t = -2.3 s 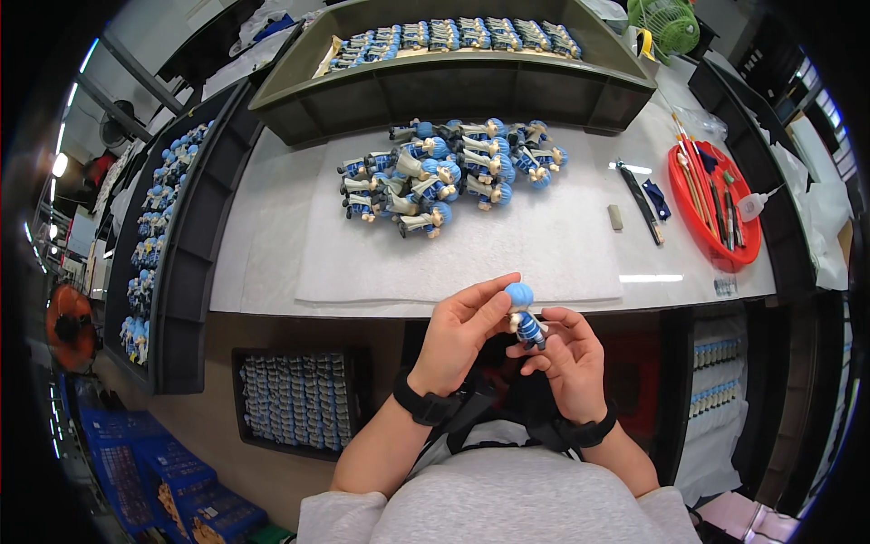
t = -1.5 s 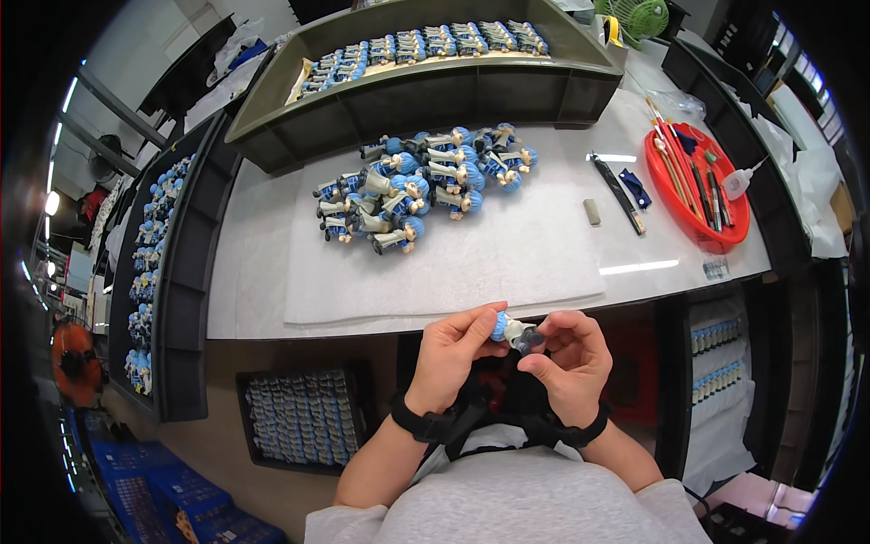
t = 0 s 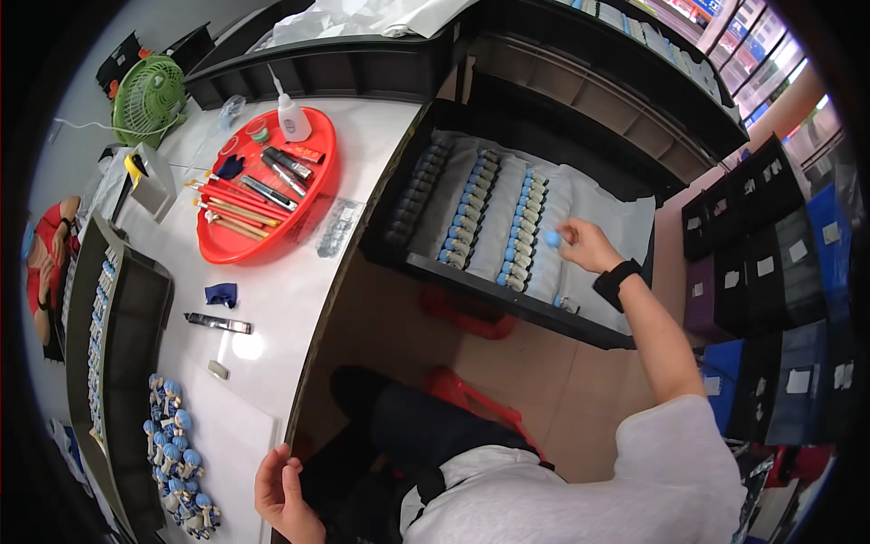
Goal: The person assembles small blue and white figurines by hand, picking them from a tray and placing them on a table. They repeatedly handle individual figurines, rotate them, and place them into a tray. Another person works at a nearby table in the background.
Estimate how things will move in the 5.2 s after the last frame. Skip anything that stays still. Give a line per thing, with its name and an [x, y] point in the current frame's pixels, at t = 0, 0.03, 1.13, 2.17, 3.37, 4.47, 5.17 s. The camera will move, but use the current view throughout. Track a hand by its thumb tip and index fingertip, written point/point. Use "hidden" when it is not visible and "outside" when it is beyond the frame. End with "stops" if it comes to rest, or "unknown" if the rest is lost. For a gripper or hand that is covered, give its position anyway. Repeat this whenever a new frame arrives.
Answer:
blue-haired figurine: hidden hidden hidden [260, 506] [266, 507] [260, 470] [262, 472]
small grey and red sanding block: [217, 369] [217, 369] [217, 369] [217, 369] [217, 369] [231, 373] [252, 434]
left hand: [289, 468]/[278, 452] [289, 466]/[278, 450] [209, 488]/[195, 478] [240, 514]/[244, 498] [272, 523]/[244, 505] [278, 476]/[258, 470] [279, 476]/[255, 472]
right hand: [554, 254]/[548, 234] [567, 262]/[560, 245] [503, 210]/[499, 200] [277, 508]/[266, 494] [294, 506]/[266, 484] [228, 372]/[221, 371] [251, 431]/[238, 422]

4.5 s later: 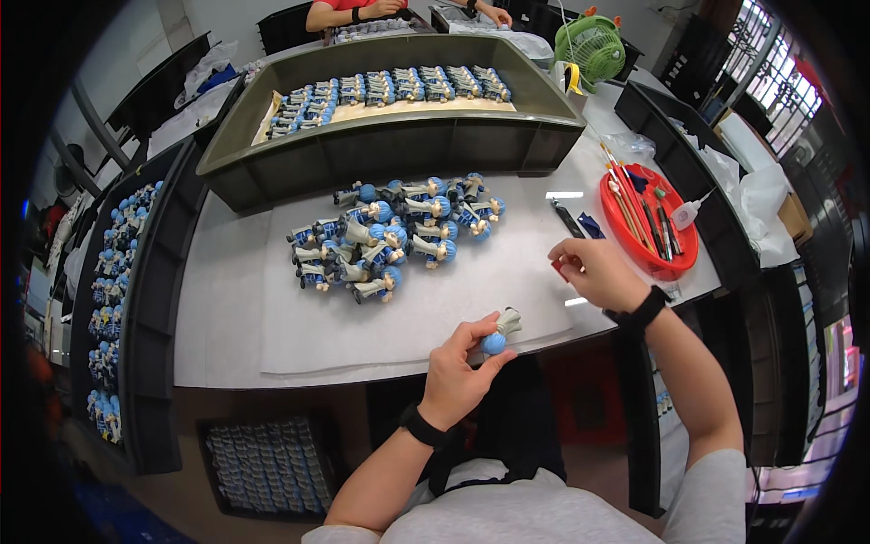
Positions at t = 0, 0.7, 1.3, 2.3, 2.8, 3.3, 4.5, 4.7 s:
small grey and red sanding block: [560, 268] [529, 310] [531, 308] [518, 306] [520, 310] [522, 322] [557, 311] [568, 292]
right hand: [566, 267]/[554, 258] [534, 309]/[537, 294] [534, 303]/[543, 294] [522, 306]/[540, 299] [522, 308]/[541, 301] [524, 319]/[545, 313] [561, 307]/[582, 300] [570, 287]/[585, 276]

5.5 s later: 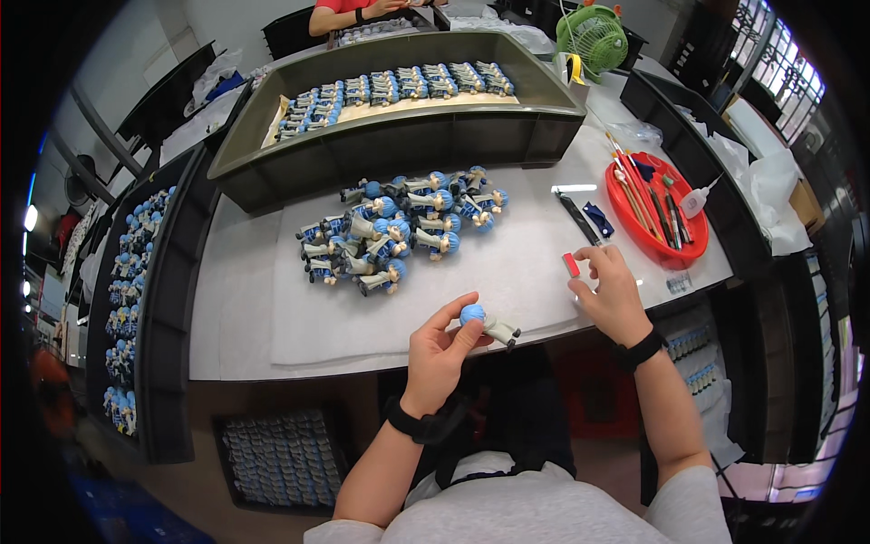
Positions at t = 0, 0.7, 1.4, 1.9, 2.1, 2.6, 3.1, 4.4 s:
blue-haired figurine: [488, 325] [455, 330] [478, 336] [524, 348] [631, 328] [670, 447] hidden hidden
small grey and red sanding block: [571, 265] [541, 251] stops
left hand: [479, 323]/[479, 297] [434, 310]/[443, 299] [455, 313]/[475, 314] [507, 371]/[517, 326] [478, 323]/[481, 294] [473, 315]/[471, 297] [482, 322]/[489, 310] [426, 246]/[408, 213]
right hand: [575, 285]/[581, 257] [552, 256]/[557, 245] [508, 341]/[491, 320] [534, 359]/[532, 329] [635, 338]/[639, 318] [668, 452]/[675, 452] [659, 452]/[660, 461] [470, 314]/[466, 290]

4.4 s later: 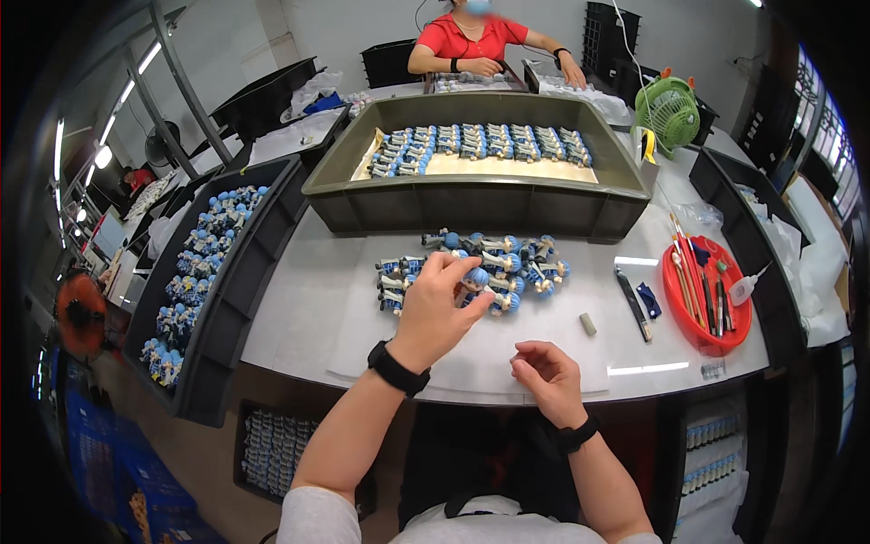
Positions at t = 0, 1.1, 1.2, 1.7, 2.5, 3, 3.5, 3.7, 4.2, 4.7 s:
blue-haired figurine: [468, 276] [503, 357] [504, 356] [503, 354] [499, 350] [502, 355] [498, 356] [498, 356] [506, 361] [688, 399]
left hand: [487, 301]/[477, 269] [484, 348]/[491, 330] [486, 348]/[492, 331] [481, 351]/[487, 329] [476, 342]/[488, 330] [481, 350]/[483, 327] [479, 354]/[483, 327] [480, 354]/[482, 327] [483, 366]/[490, 340] [431, 334]/[457, 329]
right hand: [514, 368]/[515, 346] [516, 374]/[519, 343] [513, 379]/[520, 343] [504, 383]/[521, 337] [504, 389]/[521, 341] [512, 378]/[520, 344] [510, 378]/[518, 345] [509, 379]/[518, 347] [510, 374]/[513, 350] [689, 410]/[695, 395]

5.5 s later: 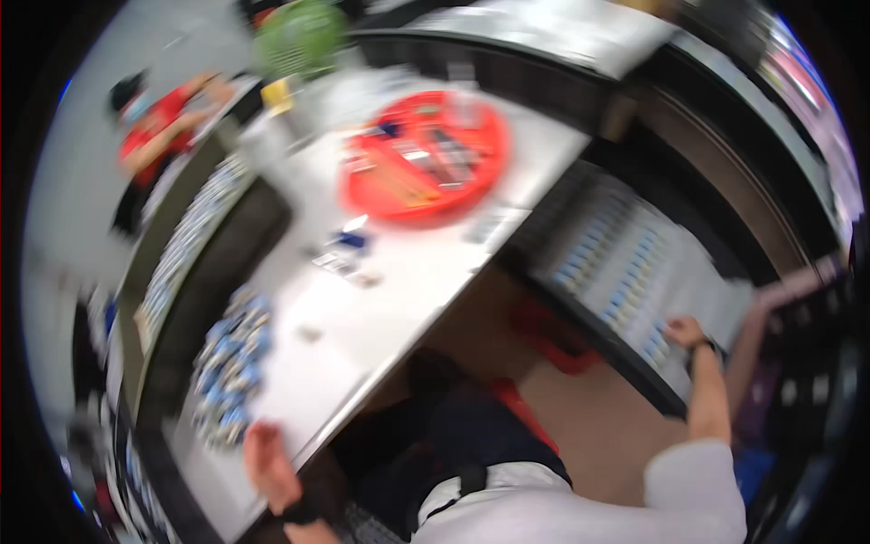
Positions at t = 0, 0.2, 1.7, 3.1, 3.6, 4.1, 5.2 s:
blue-haired figurine: hidden hidden [270, 433] [281, 420] [283, 422] [283, 430] [666, 318]
left hand: [254, 449]/[255, 431] [271, 445]/[269, 432] [252, 433]/[253, 414] [267, 425]/[269, 403] [269, 428]/[263, 406] [267, 442]/[255, 419] [251, 439]/[242, 424]
right hand: [664, 332]/[666, 325] [664, 295]/[666, 283] [295, 434]/[282, 415] [305, 445]/[281, 401] [305, 447]/[284, 406] [297, 430]/[285, 415] [669, 321]/[671, 316]

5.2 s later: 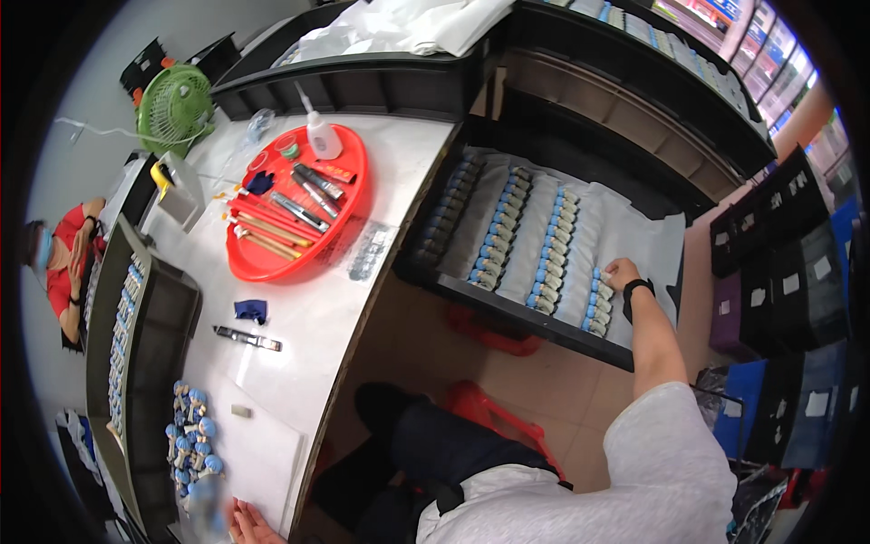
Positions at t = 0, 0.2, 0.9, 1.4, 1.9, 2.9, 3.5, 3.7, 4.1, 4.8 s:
blue-haired figurine: [182, 454] [182, 454] [182, 454] [182, 454] [182, 454] [182, 453] [192, 465] [197, 471] [257, 479] [271, 471]
small grey and red sanding block: [241, 411] [241, 411] [241, 411] [241, 411] [241, 411] [241, 411] [241, 411] [241, 411] [241, 410] [247, 436]
left hand: [236, 514]/[224, 501] [243, 510]/[234, 500] [250, 524]/[236, 515] [245, 525]/[229, 517] [248, 523]/[228, 516] [195, 475]/[183, 465] [185, 444]/[175, 422] [188, 476]/[173, 459] [252, 492]/[243, 471] [280, 482]/[259, 467]
right hand: [609, 280]/[610, 274] [612, 275]/[614, 274] [378, 345]/[313, 258] unknown

